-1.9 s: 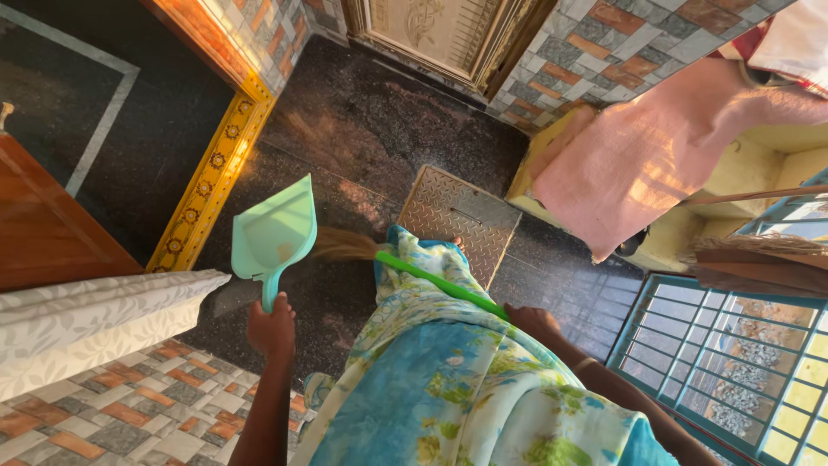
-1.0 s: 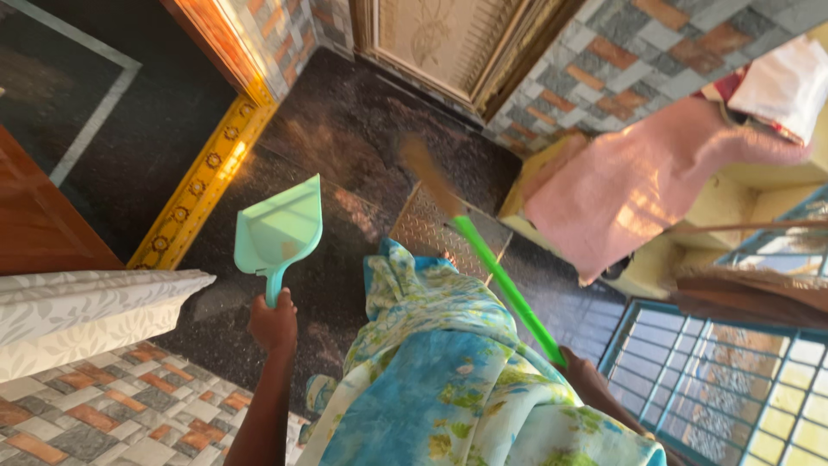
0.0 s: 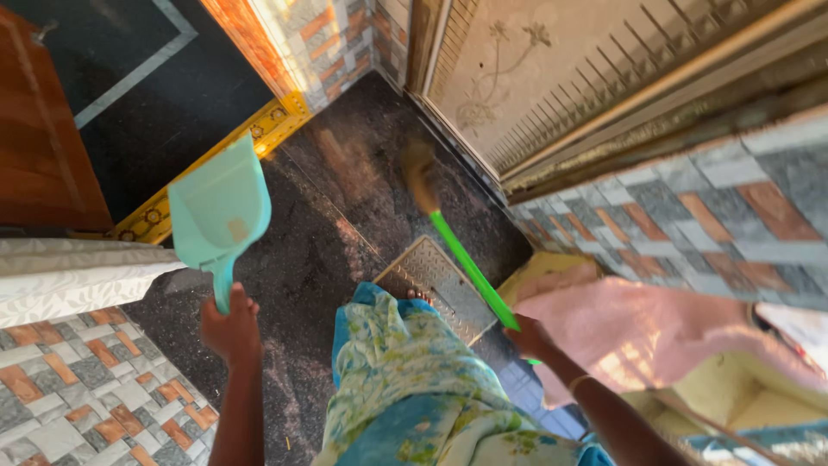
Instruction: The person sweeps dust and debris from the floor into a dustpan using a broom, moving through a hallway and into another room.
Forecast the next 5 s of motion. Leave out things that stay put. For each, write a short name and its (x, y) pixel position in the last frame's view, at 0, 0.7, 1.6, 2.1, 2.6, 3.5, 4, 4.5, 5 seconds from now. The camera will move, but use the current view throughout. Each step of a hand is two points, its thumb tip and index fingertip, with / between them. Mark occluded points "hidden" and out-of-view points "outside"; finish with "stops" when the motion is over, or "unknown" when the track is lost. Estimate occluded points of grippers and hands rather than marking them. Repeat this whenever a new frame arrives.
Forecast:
mint green plastic dustpan: (221, 215) (226, 285) (229, 414) outside outside outside outside outside outside
grass broom with green handle: (454, 245) (444, 147) (411, 203) (350, 313) (378, 343) (391, 388) (513, 327) (389, 374) (480, 297)
left hand: (236, 286)/(233, 294) (255, 351)/(258, 363) outside outside outside outside outside outside outside
right hand: (506, 327)/(508, 322) (492, 227)/(496, 226) (448, 259)/(460, 257) (464, 344)/(458, 326) (455, 376)/(456, 364) (485, 410)/(488, 394) (606, 416)/(613, 406) (478, 413)/(481, 404) (527, 370)/(536, 365)

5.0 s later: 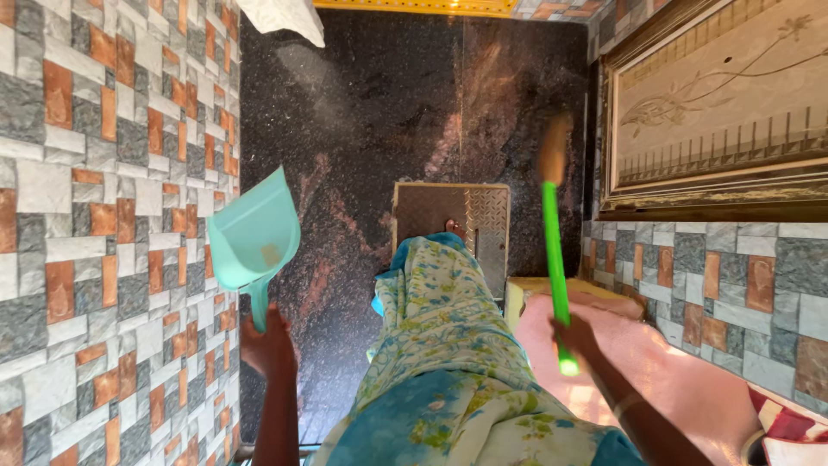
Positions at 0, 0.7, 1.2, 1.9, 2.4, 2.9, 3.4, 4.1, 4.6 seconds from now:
mint green plastic dustpan: (254, 239) (262, 213) (275, 195) (300, 147) (284, 154) (245, 118) (175, 59) outside outside
grass broom with green handle: (552, 233) (486, 206) (523, 166) (581, 121) (422, 152) (509, 118) (424, 86) (431, 76) (353, 66)
left hand: (272, 305)/(271, 315) (282, 284)/(278, 292) (292, 264)/(288, 271) (321, 212)/(317, 220) (311, 217)/(309, 229) (278, 182)/(273, 191) (214, 124)/(213, 135) outside/(178, 4) outside
right hand: (541, 317)/(548, 322) (538, 319)/(547, 304) (531, 243)/(537, 240) (594, 201)/(602, 202) (495, 200)/(492, 193) (569, 204)/(570, 195) (461, 150)/(466, 150) (508, 160)/(510, 130) (397, 132)/(401, 132)

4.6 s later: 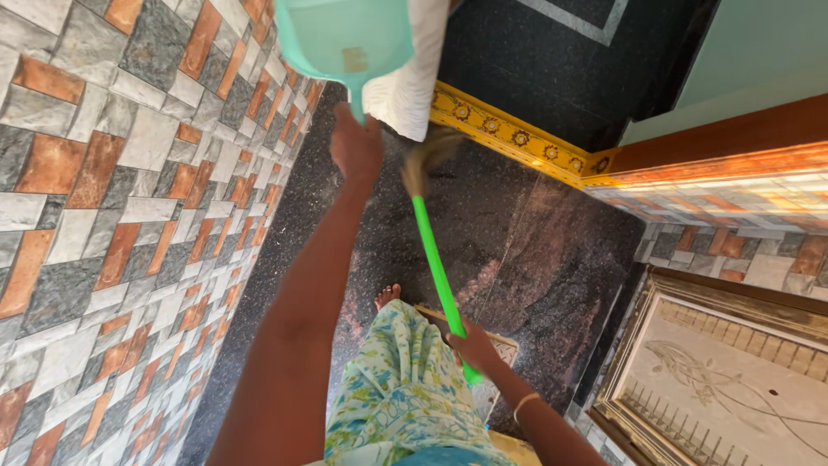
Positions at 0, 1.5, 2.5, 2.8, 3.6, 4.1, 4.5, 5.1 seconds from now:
mint green plastic dustpan: (344, 32) (369, 160) (256, 393) (267, 452) outside outside outside outside
grass broom with green handle: (430, 243) (452, 198) (398, 251) (384, 316) (416, 311) (390, 378) (475, 335) (392, 396)
left hand: (371, 118)/(350, 112) (369, 236)/(356, 226) (297, 451)/(291, 450) outside outside outside outside outside
right hand: (449, 339)/(452, 331) (536, 269)/(532, 235) (472, 304)/(462, 276) (477, 350)/(463, 320) (475, 366)/(474, 351) (527, 435)/(508, 400) (522, 408)/(529, 397) (521, 464)/(509, 431)

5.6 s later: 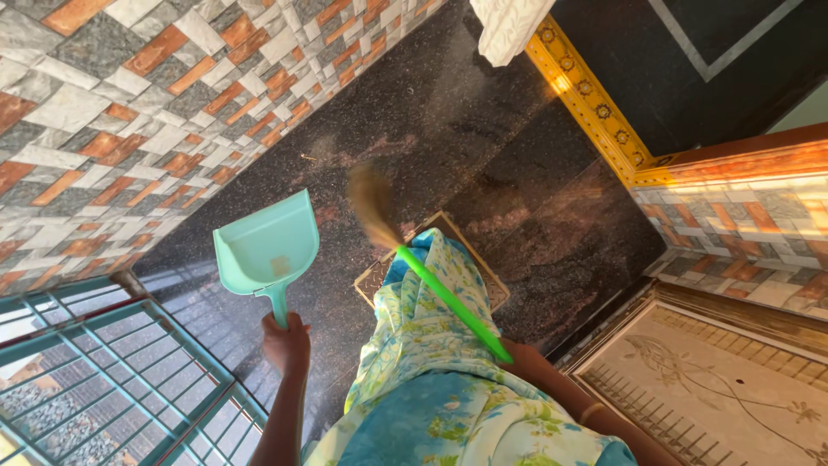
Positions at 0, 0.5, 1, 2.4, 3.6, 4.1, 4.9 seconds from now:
mint green plastic dustpan: (267, 250) (260, 255) (247, 259) (245, 271) (255, 269) (271, 237) (304, 224)
grass broom with green handle: (426, 276) (539, 215) (450, 209) (489, 282) (552, 288) (461, 238) (495, 209)
left hand: (288, 314)/(281, 316) (283, 316)/(277, 319) (274, 322)/(269, 325) (270, 332)/(264, 335) (277, 327)/(271, 331) (286, 305)/(276, 307) (310, 290)/(299, 291)
right hand: (502, 362)/(503, 334) (546, 299)/(557, 302) (526, 315)/(533, 297) (573, 320)/(564, 302) (559, 370)/(560, 384) (515, 359)/(524, 335) (526, 308)/(533, 297)

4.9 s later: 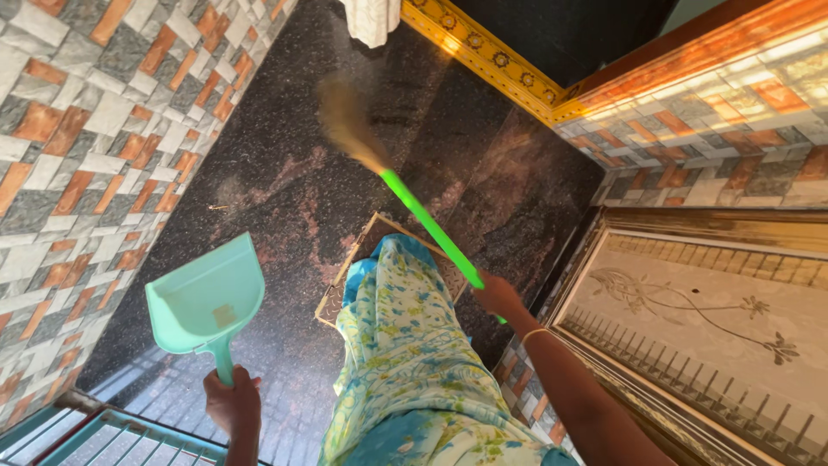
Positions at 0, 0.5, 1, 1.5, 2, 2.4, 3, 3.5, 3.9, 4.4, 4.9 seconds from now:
mint green plastic dustpan: (207, 302) (242, 268) (235, 279) (235, 313) (233, 323) (205, 320) (193, 337) (227, 320) (257, 336) (341, 363) (393, 357)
grass broom with green handle: (414, 206) (578, 281) (444, 171) (396, 108) (360, 185) (364, 199) (342, 213) (379, 90) (409, 87) (370, 156) (471, 155)
left hand: (237, 369)/(228, 372) (266, 337)/(257, 340) (265, 345)/(256, 348) (275, 369)/(268, 373) (270, 378)/(265, 381) (245, 377)/(240, 379) (238, 389)/(234, 392) (291, 360)/(287, 365) (327, 364)/(326, 372) (411, 365)/(407, 373) (463, 347)/(459, 358)
right hand: (475, 296)/(480, 280) (563, 359)/(568, 366) (456, 250)/(461, 255) (438, 182)/(444, 180) (437, 251)/(435, 231) (454, 284)/(452, 257) (435, 279)/(432, 265) (435, 148)/(445, 146) (502, 147)/(497, 137) (451, 169)/(453, 164) (531, 154)/(534, 149)

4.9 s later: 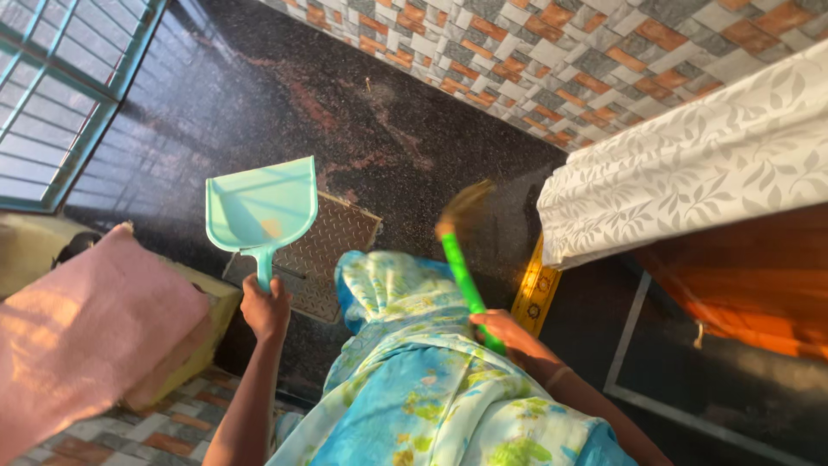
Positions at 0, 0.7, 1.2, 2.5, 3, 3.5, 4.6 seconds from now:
mint green plastic dustpan: (261, 211) (298, 257) (292, 342) (276, 364) (263, 369) (241, 380) (176, 344)
grass broom with green handle: (458, 267) (453, 314) (519, 211) (403, 251) (356, 278) (384, 200) (284, 234)
left hand: (276, 281)/(263, 281) (341, 310)/(332, 314) (345, 376)/(339, 382) (331, 400)/(325, 406) (315, 405)/(309, 410) (297, 414)/(290, 419) (238, 372)/(236, 381)
right hand: (469, 319)/(473, 323) (559, 316)/(554, 306) (628, 252)/(615, 235) (503, 259)/(489, 238) (467, 302)/(456, 285) (448, 242)/(453, 235) (401, 233)/(390, 216)

